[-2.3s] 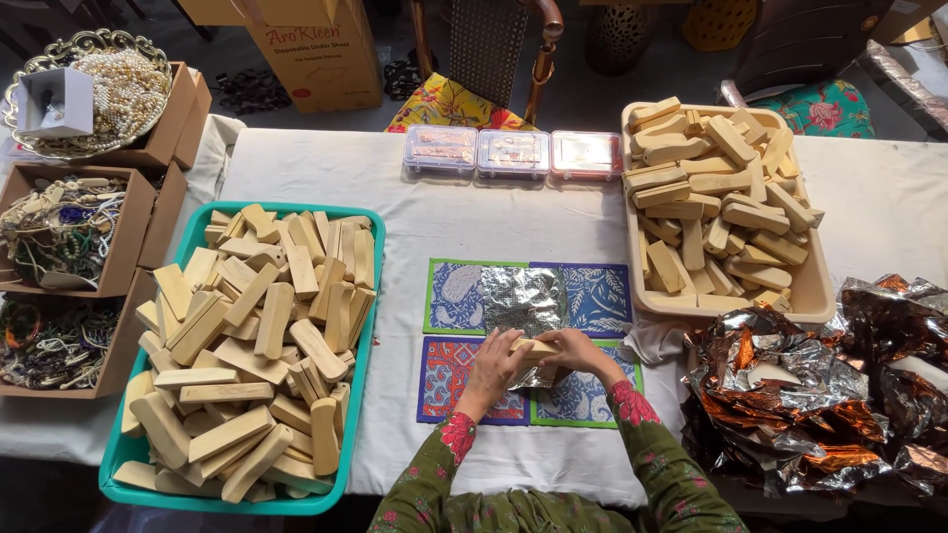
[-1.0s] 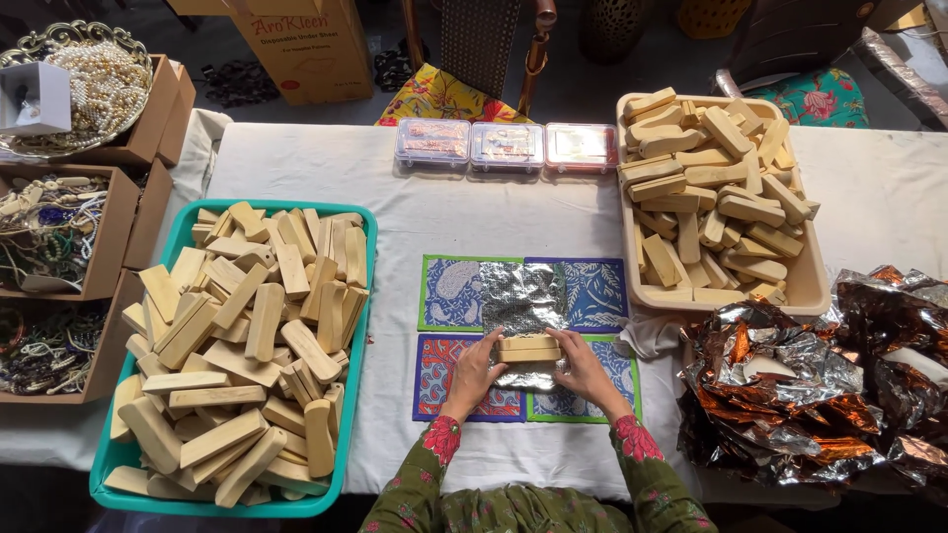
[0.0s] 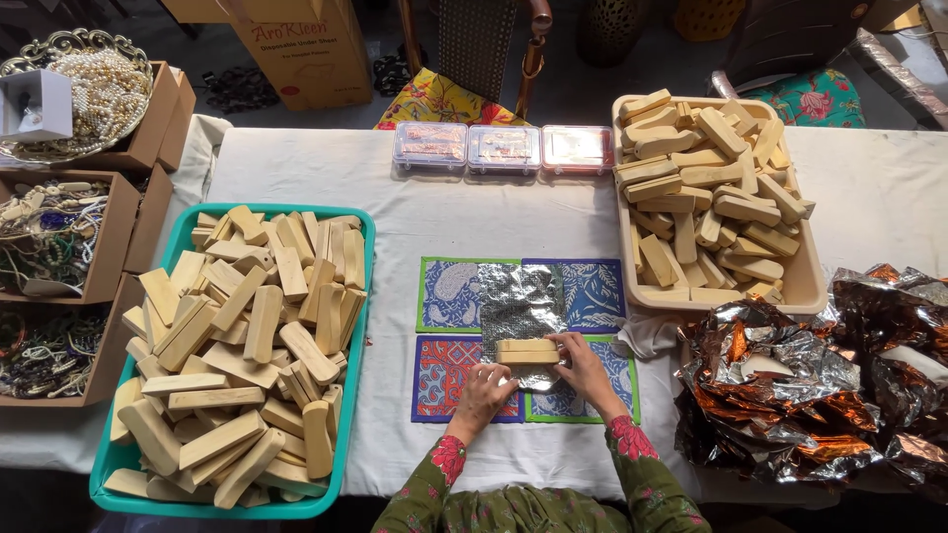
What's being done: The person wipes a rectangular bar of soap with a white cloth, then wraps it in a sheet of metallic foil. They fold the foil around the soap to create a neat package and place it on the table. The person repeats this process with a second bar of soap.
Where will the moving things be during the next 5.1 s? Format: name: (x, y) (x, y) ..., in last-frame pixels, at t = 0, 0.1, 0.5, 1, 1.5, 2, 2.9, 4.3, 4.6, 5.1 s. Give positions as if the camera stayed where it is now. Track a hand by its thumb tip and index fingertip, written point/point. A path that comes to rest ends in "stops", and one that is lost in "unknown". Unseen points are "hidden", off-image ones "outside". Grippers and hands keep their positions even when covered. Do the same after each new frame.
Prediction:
left hand: (513, 389)/(513, 382) (513, 386)/(515, 380) (516, 376)/(514, 369) (515, 369)/(521, 342) (513, 357)/(516, 348) (530, 364)/(528, 343) (530, 362)/(528, 342) (496, 353)/(480, 326) (522, 362)/(524, 335) (523, 364)/(523, 339)
right hand: (550, 367)/(546, 336) (549, 368)/(547, 336) (537, 393)/(540, 332) (557, 367)/(549, 336) (547, 364)/(549, 347) (544, 353)/(552, 346) (540, 370)/(540, 341) (549, 358)/(545, 331) (546, 361)/(542, 335) (548, 369)/(543, 334)

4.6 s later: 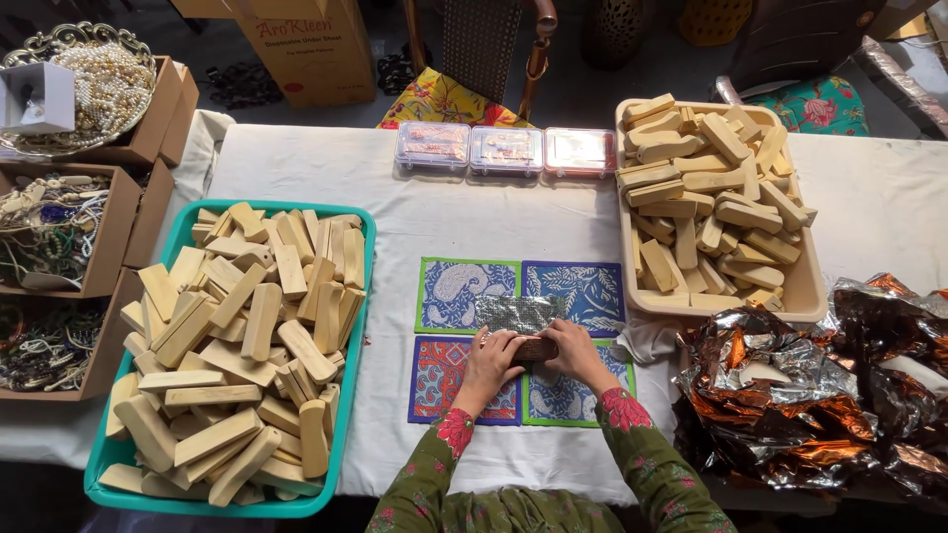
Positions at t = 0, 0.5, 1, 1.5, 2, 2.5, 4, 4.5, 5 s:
metallic foil sheet: (520, 329) (522, 333) (523, 339) (523, 343) (525, 342) (523, 344) (519, 349) (538, 368) (544, 368)
left hand: (519, 364)/(521, 336) (520, 366)/(520, 341) (518, 370)/(518, 338) (514, 366)/(509, 337) (515, 367)/(521, 336) (518, 359)/(516, 332) (508, 356)/(493, 329) (472, 349)/(470, 344) (486, 357)/(491, 354)
right hand: (543, 363)/(539, 337) (544, 371)/(540, 336) (543, 362)/(540, 334) (544, 364)/(543, 338) (538, 360)/(540, 332) (538, 350)/(537, 323) (529, 359)/(529, 346) (538, 365)/(535, 361) (544, 362)/(541, 361)

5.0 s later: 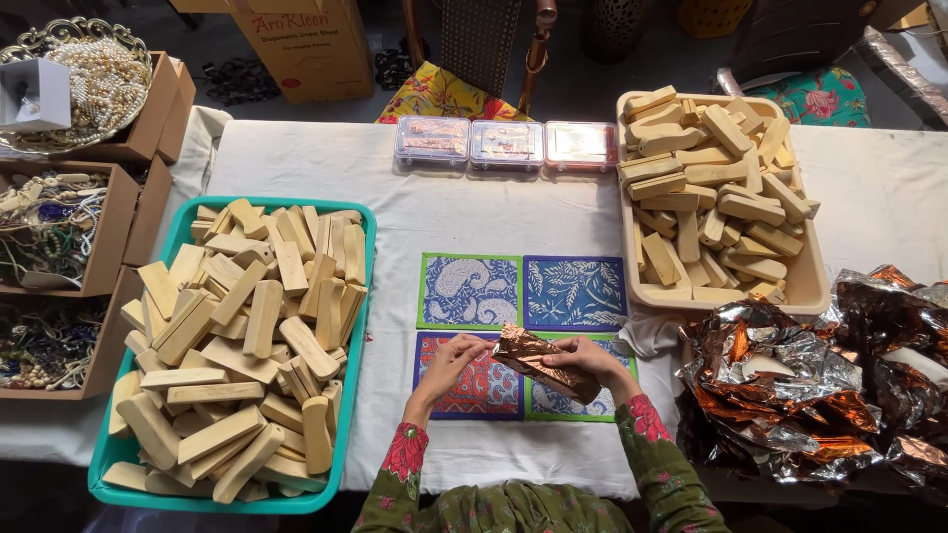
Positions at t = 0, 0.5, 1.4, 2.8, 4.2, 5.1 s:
metallic foil sheet: (545, 366) (534, 356) (533, 354) (510, 294) (473, 285) (455, 260)
left hand: (487, 355)/(492, 352) (486, 342)/(474, 319) (518, 370)/(525, 339) (507, 326)/(487, 289) (479, 314)/(464, 295) (446, 288)/(439, 265)
right hand: (545, 359)/(542, 359) (537, 362)/(541, 351) (544, 372)/(544, 339) (509, 300)/(510, 298) (479, 294)/(479, 291) (460, 273)/(458, 270)

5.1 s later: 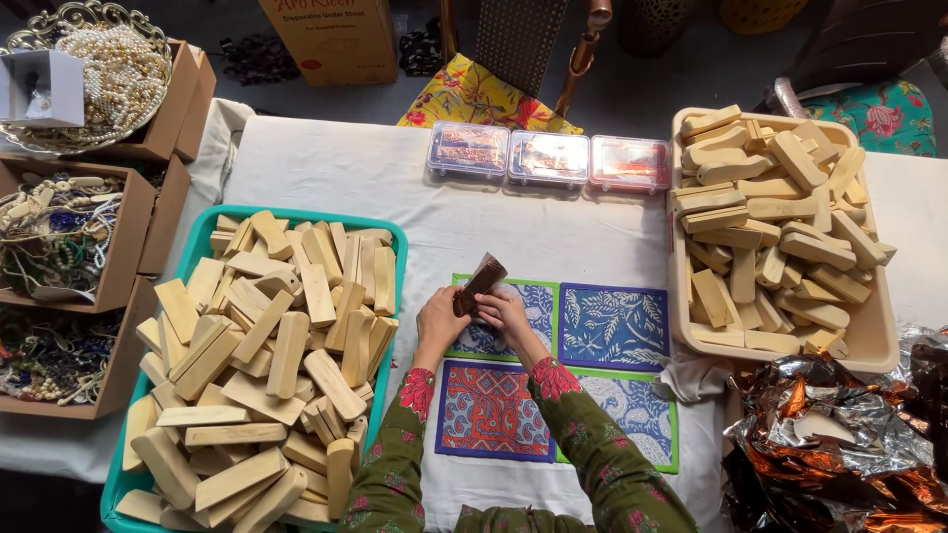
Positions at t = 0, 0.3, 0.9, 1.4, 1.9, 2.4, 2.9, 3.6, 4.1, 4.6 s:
metallic foil sheet: (478, 284) (483, 285) (475, 311) (470, 310) (467, 294) stops
white cloth: (693, 379) (693, 379) (693, 379) (693, 379) (693, 379) (693, 379) (693, 379) (693, 379) (597, 395) (573, 398)
left hand: (468, 313)/(462, 288) (477, 309)/(469, 286) (478, 326)/(465, 298) (466, 323)/(462, 310) (437, 301)/(447, 306) (455, 307)/(448, 311) (439, 305)/(405, 304) (528, 398)/(517, 388) (598, 412)/(576, 359) (577, 440)/(572, 391)
right hand: (482, 295)/(480, 290) (495, 300)/(491, 289) (492, 322)/(477, 289) (494, 322)/(488, 300) (475, 292)/(483, 292) (478, 275)/(488, 286) (479, 278)/(491, 279) (639, 367)/(673, 354) (622, 371)/(615, 361) (590, 388)/(619, 353)

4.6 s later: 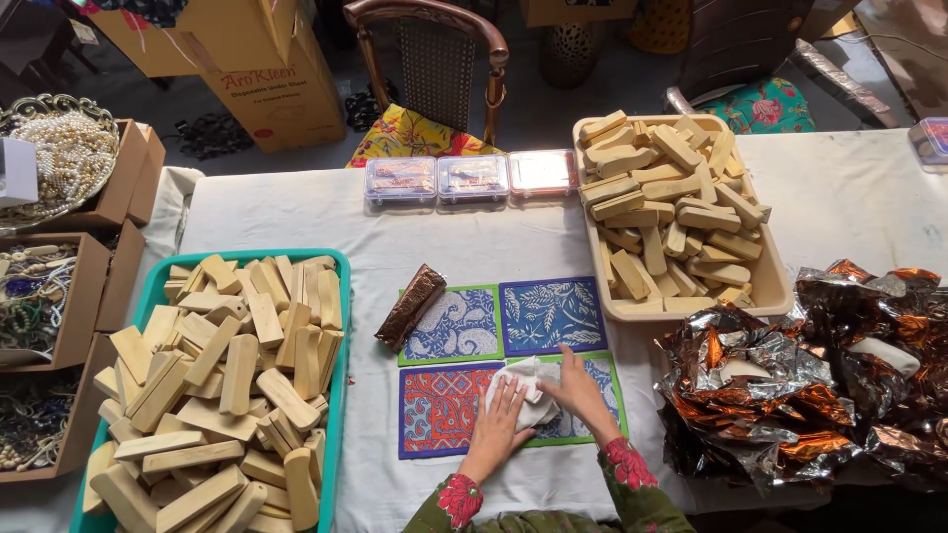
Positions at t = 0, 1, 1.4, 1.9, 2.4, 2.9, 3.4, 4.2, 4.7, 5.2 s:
white cloth: (526, 391) (534, 390) (533, 388) (533, 389) (535, 387) (533, 387) (534, 389) (436, 382) (544, 374) (582, 357)
cream soap bar: hidden hidden hidden (727, 241) (684, 279) (656, 227) (650, 241) (497, 368) stops
cream soap bar: hidden hidden hidden hidden hidden hidden hidden (515, 355) (525, 354) (535, 353)
left hand: (534, 429)/(521, 381) (536, 432)/(524, 384) (536, 430)/(523, 382) (536, 430)/(524, 383) (537, 430)/(525, 382) (536, 430)/(524, 383) (528, 427)/(517, 384) (415, 384)/(418, 372) (507, 372)/(508, 369) (501, 384)/(486, 364)
right hand: (542, 380)/(564, 344) (590, 216)/(595, 202) (647, 291)/(643, 264) (755, 239)/(778, 224) (697, 240)/(703, 238) (646, 230)/(661, 212) (638, 255)/(650, 230) (498, 356)/(510, 324) (571, 375)/(549, 362) (610, 355)/(588, 334)

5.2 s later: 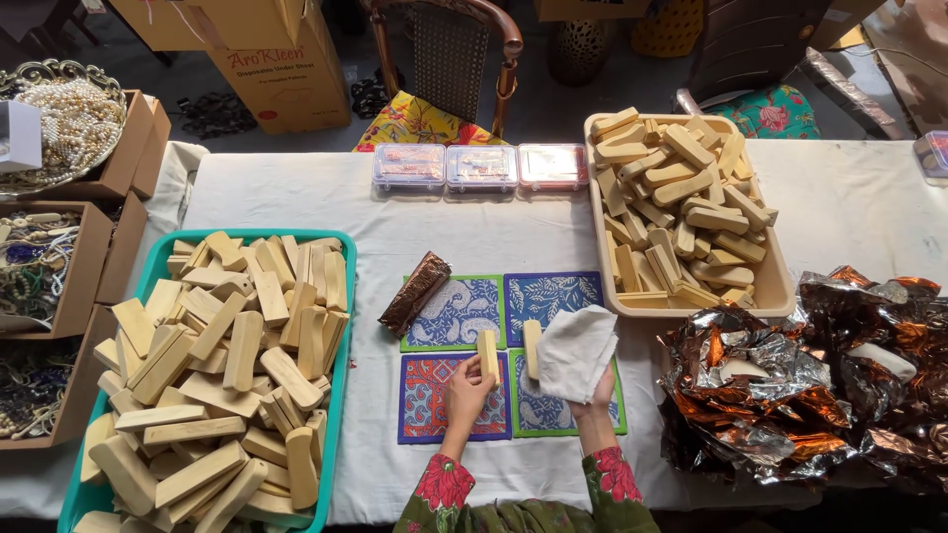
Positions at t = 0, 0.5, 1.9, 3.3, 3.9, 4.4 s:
white cloth: (576, 352) (524, 347) (542, 338) (513, 368) (550, 341) (518, 364)
cream soap bar: (487, 357) (526, 385) (532, 378) (505, 337) (541, 382) (509, 336)
left hand: (495, 376)/(481, 356) (530, 396)/(521, 366) (528, 393)/(521, 371) (512, 380)/(489, 343) (532, 398)/(527, 385) (517, 381)/(483, 359)
right hand: (605, 351)/(583, 329) (541, 334)/(532, 323) (554, 333)/(539, 328) (524, 357)/(509, 353) (568, 338)/(550, 333) (528, 349)/(509, 339)

